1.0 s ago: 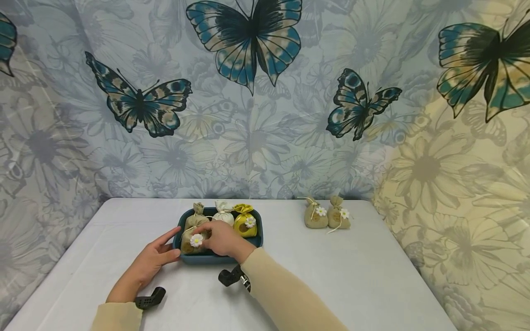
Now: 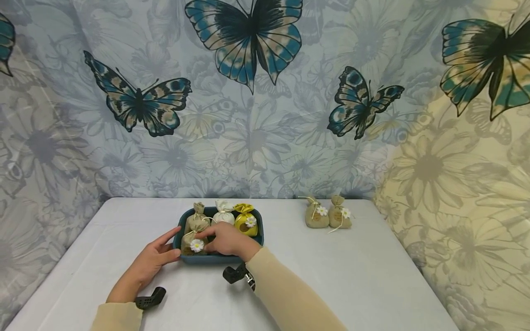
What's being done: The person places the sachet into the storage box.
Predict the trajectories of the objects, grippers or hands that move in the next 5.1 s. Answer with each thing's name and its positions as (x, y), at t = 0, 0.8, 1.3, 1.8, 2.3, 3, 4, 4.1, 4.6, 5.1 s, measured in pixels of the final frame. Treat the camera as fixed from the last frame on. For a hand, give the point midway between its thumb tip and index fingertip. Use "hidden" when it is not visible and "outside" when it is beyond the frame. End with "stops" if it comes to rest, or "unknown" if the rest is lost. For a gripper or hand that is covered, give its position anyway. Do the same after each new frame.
beige burlap sachet with white flower: (340, 215) (340, 215) (340, 215) (340, 215) (340, 215) (340, 215) (339, 218) (339, 219) (338, 227) (338, 236)
right hand: (205, 245) (242, 228) (290, 232) (336, 234) (360, 227) (352, 215) (346, 218) (346, 219) (347, 228) (346, 237)

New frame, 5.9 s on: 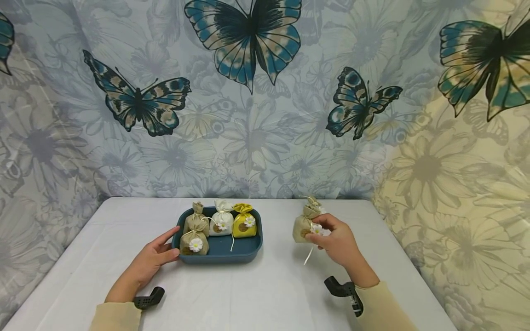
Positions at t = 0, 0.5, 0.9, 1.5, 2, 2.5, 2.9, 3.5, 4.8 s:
beige burlap sachet with white flower: (306, 228) (237, 231) (219, 228) (218, 234) (217, 238) (218, 239) stops
right hand: (315, 230) (247, 231) (228, 227) (225, 234) (226, 240) (228, 242) (231, 237) (265, 220) (337, 218)

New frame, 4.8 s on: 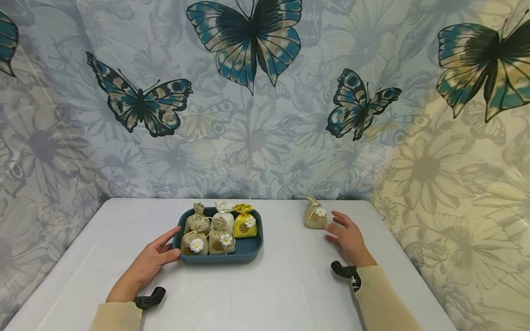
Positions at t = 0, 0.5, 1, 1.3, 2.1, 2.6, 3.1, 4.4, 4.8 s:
beige burlap sachet with white flowers: (315, 215) (315, 215) (314, 215) (314, 216) (313, 221) (310, 226) (309, 229) (302, 230) (286, 223)
right hand: (337, 218) (329, 212) (323, 212) (322, 215) (321, 220) (319, 227) (317, 230) (310, 232) (297, 225)

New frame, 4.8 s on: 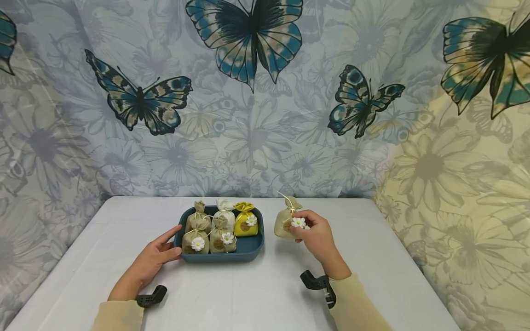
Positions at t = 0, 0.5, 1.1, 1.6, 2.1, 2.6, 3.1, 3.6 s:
beige burlap sachet with white flowers: (287, 222) (261, 218) (243, 231) (244, 237) stops
right hand: (298, 223) (270, 219) (251, 232) (256, 231) (276, 227) (283, 229) stops

